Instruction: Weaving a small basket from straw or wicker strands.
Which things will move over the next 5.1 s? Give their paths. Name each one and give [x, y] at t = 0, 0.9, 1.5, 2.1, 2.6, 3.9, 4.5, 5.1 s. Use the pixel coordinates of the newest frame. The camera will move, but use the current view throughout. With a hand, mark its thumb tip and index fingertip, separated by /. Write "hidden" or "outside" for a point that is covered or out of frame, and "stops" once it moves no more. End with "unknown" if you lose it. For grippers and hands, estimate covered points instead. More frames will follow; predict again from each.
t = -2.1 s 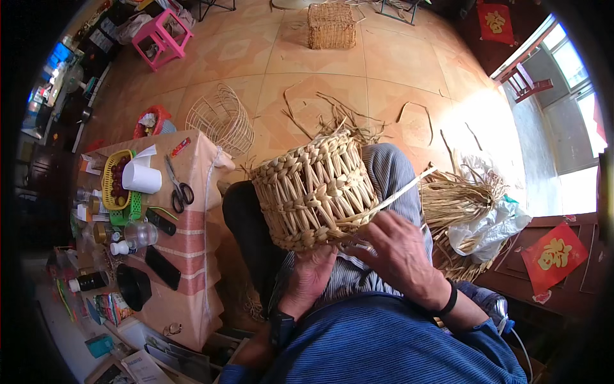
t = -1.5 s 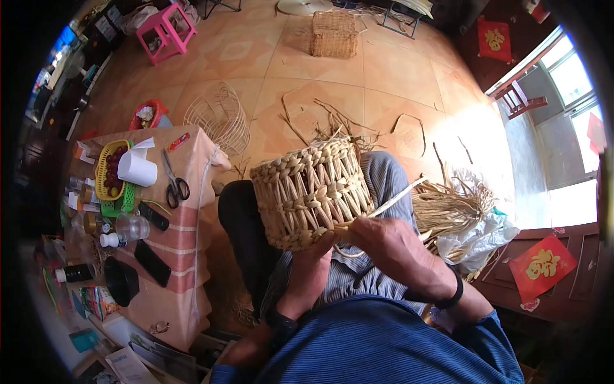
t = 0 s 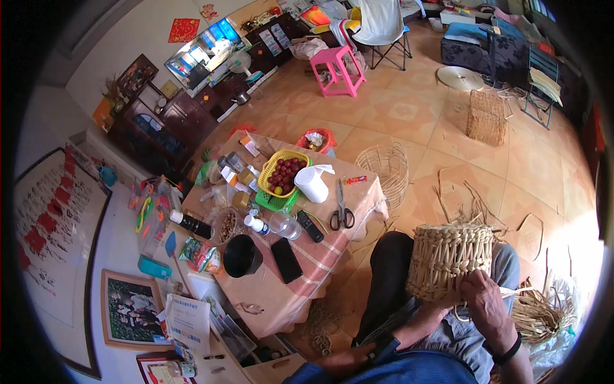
long straw weaving strand: [507, 292] [466, 319] [465, 320] [467, 319] [510, 315] hidden [478, 317] [478, 318]
left hand: [454, 296]/[455, 280] [449, 306]/[453, 292] [445, 302]/[451, 291] [446, 300]/[450, 286] [439, 300]/[441, 280] [441, 302]/[447, 283] [454, 300]/[458, 282] [449, 303]/[457, 288]
right hand: [468, 297]/[464, 288] [470, 286]/[474, 284] [473, 286]/[478, 285] [480, 295]/[484, 291] [468, 304]/[474, 301] [464, 290]/[464, 287] [471, 287]/[471, 285] [468, 291]/[466, 286]

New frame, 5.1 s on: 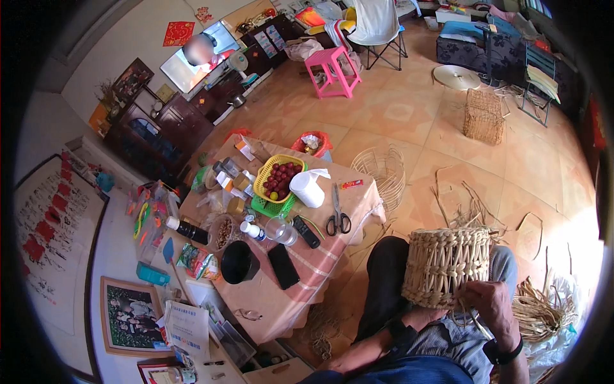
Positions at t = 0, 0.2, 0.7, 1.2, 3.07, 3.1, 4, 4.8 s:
long straw weaving strand: [477, 323] [475, 322] [456, 325] hidden [471, 333] [469, 333] [462, 326] [451, 319]
left hand: [448, 306]/[456, 291] [446, 303]/[451, 288] [434, 313]/[443, 300] [436, 310]/[443, 295] [440, 300]/[443, 291] [441, 300]/[444, 291] [441, 299]/[443, 289] [423, 296]/[433, 291]
right hand: [466, 295]/[464, 290] [464, 295]/[465, 292] [468, 300]/[473, 298] [457, 310]/[461, 310] [479, 308]/[485, 306] [475, 306]/[479, 306] [462, 306]/[467, 305] [454, 313]/[464, 308]

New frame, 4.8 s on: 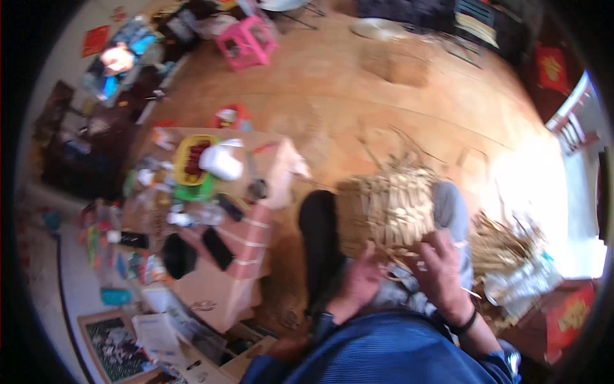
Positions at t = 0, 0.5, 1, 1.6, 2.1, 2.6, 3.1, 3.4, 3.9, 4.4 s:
long straw weaving strand: [403, 267] [433, 248] [436, 249] [464, 250] [454, 250] [402, 278] stops
left hand: [369, 247]/[380, 240] [376, 264]/[383, 244] [386, 257]/[392, 238] [393, 264]/[394, 248] [394, 251]/[394, 237] [387, 243]/[395, 236] unknown
right hand: [405, 261]/[414, 253] [389, 275]/[400, 263] [397, 266]/[398, 266] [410, 242]/[414, 241] [404, 252]/[405, 245] [405, 245]/[404, 242] [406, 242]/[411, 239] [410, 247]/[414, 244] stops

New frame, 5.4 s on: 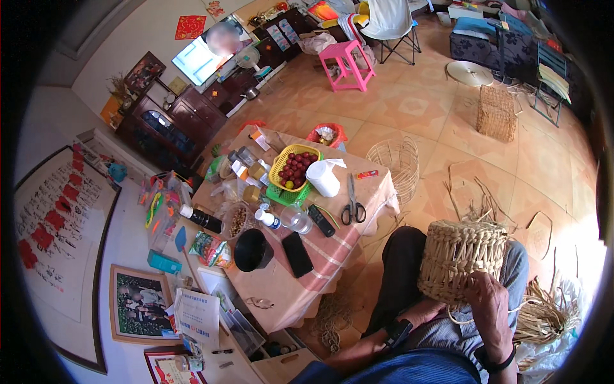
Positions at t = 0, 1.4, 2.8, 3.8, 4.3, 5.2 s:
long straw weaving strand: [460, 323] [507, 324] [454, 318] [443, 316] [461, 314] [488, 303]
left hand: [450, 292]/[457, 285] [450, 291]/[452, 282] [437, 291]/[446, 289] [435, 292]/[441, 284] [433, 287]/[439, 280] [438, 301]/[447, 280]
right hand: [473, 291]/[475, 286] [462, 319]/[466, 307] [458, 304]/[459, 296] [461, 300]/[461, 296] [464, 337]/[470, 333] [453, 318]/[456, 317]

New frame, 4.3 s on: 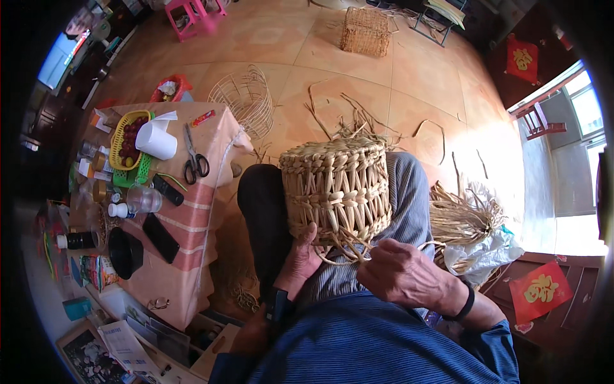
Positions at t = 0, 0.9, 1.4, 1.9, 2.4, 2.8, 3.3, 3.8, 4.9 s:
long straw weaving strand: [357, 253] [389, 230] [348, 258] [384, 232] [416, 231] [420, 213] [414, 199] [405, 195] [408, 203]
left hand: [313, 225]/[320, 213] [324, 240]/[328, 211] [333, 240]/[332, 207] [329, 237]/[332, 214] [334, 240]/[332, 208] [325, 249]/[328, 211] [298, 291]/[310, 279] [343, 222]/[349, 210] [334, 216]/[337, 206]
right hand: [372, 278]/[377, 274] [350, 257]/[354, 254] [353, 234]/[361, 231] [349, 252]/[347, 263] [357, 241]/[358, 239] [356, 215]/[364, 210] [361, 233]/[359, 224] [355, 223]/[352, 216] [355, 222]/[358, 220]

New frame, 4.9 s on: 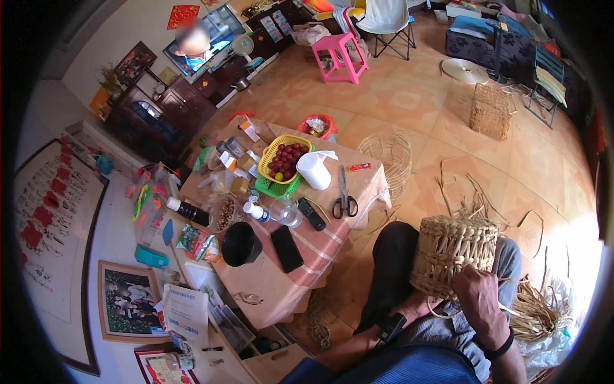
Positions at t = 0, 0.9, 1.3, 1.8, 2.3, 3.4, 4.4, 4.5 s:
long straw weaving strand: [503, 280] [473, 292] [504, 310] [505, 321] [505, 321] [478, 309] [510, 321] [509, 321]
left hand: [438, 284]/[443, 276] [437, 292]/[441, 281] [432, 299]/[437, 290] [442, 303]/[446, 293] [445, 297]/[450, 286] [416, 278]/[428, 274] [427, 288]/[427, 279] [427, 290]/[428, 281]
right hand: [460, 288]/[463, 287] [479, 271]/[476, 266] [460, 290]/[464, 284] [465, 292]/[466, 288] [463, 288]/[465, 282] [505, 305]/[493, 321] [469, 296]/[473, 288] [468, 299]/[473, 291]

